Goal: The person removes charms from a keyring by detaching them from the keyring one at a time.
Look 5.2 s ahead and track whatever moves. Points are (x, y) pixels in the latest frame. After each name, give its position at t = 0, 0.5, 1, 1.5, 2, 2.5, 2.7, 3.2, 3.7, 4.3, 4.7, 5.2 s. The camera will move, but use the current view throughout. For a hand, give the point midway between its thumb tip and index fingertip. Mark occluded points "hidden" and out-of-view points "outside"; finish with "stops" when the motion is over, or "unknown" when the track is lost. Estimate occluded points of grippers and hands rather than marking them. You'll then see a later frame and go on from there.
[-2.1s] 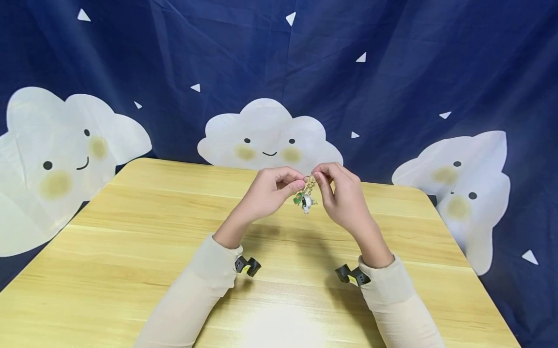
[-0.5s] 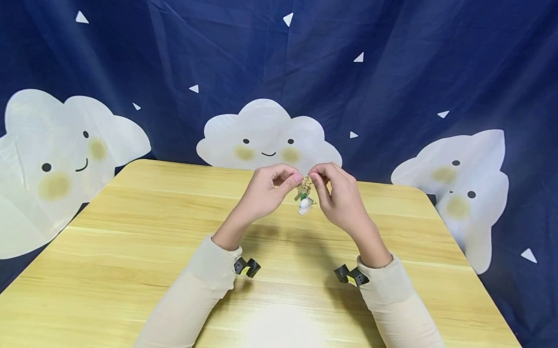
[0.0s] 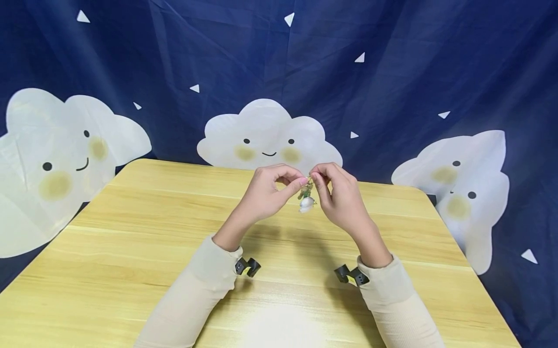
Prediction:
white figure charm with chain: (306, 203) (308, 201) (309, 201) (310, 201) (309, 201) (307, 203) (305, 203) (301, 207) (293, 218) (294, 213) stops
metal keyring with key: (305, 186) (304, 184) (304, 184) (304, 184) (304, 184) (302, 184) (301, 182) (299, 179) stops
left hand: (304, 182) (303, 182) (303, 182) (303, 182) (303, 182) (302, 180) (299, 179) (297, 175) (296, 173) (293, 171) stops
right hand: (311, 176) (311, 175) (313, 175) (314, 174) (313, 175) (311, 177) (310, 177) (305, 186) (300, 198) (301, 189) stops

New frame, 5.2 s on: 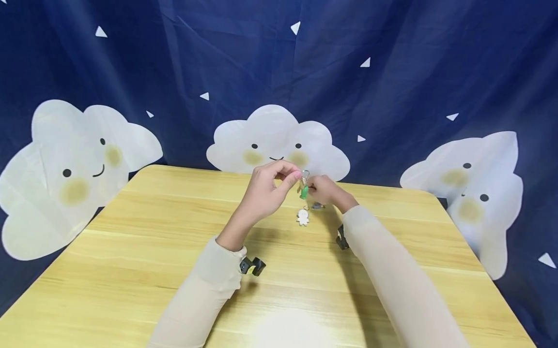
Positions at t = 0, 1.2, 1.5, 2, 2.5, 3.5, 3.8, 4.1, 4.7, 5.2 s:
green charm: (304, 192) (304, 195) (307, 195) (310, 198) (317, 206) (313, 209) (313, 210) (315, 212) (324, 213) (328, 212)
metal keyring with key: (303, 180) (304, 180) (307, 180) (310, 183) (310, 193) (311, 197) (311, 197) (312, 199) (316, 205) (319, 202)
left hand: (299, 174) (299, 174) (301, 174) (304, 176) (309, 182) (309, 189) (307, 192) (306, 195) (312, 198) (315, 191)
right hand: (310, 192) (309, 187) (308, 187) (313, 190) (319, 193) (317, 198) (317, 198) (319, 201) (326, 203) (330, 201)

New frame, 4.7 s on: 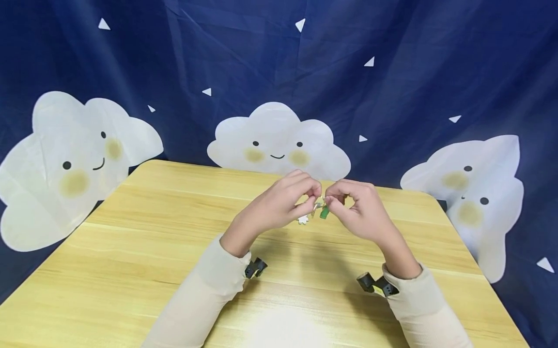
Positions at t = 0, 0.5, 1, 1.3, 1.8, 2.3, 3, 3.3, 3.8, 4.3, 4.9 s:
green charm: (324, 212) (329, 211) (329, 201) (328, 199) (326, 201) (324, 203) stops
metal keyring with key: (317, 203) (320, 201) (324, 189) (322, 192) (321, 191) (322, 188) (315, 196) stops
left hand: (313, 197) (316, 190) (322, 189) (321, 191) (319, 190) stops
right hand: (327, 201) (331, 200) (333, 189) (333, 187) (331, 190) (326, 190) (326, 194) stops

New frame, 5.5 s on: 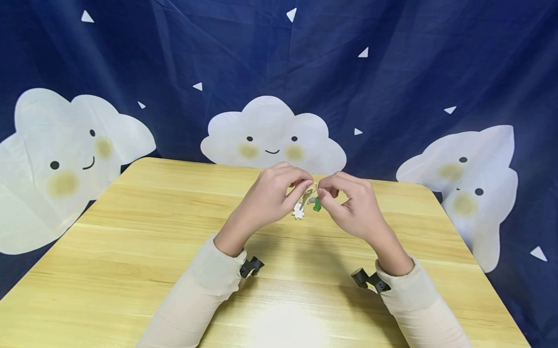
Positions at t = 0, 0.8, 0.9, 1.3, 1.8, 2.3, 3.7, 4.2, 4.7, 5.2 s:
green charm: (317, 204) (317, 202) (317, 202) (318, 202) (316, 205) (318, 202) (306, 205) (295, 227) (286, 216) (285, 212)
metal keyring with key: (308, 193) (310, 195) (310, 194) (311, 194) (309, 195) (311, 195) (291, 197) (271, 224) (269, 218) (272, 212)
left hand: (310, 184) (312, 186) (312, 186) (314, 186) (312, 188) (314, 188) (292, 189) (274, 214) (271, 209) (271, 204)
right hand: (320, 193) (321, 191) (321, 191) (321, 191) (320, 194) (321, 194) (306, 198) (293, 221) (283, 209) (282, 206)

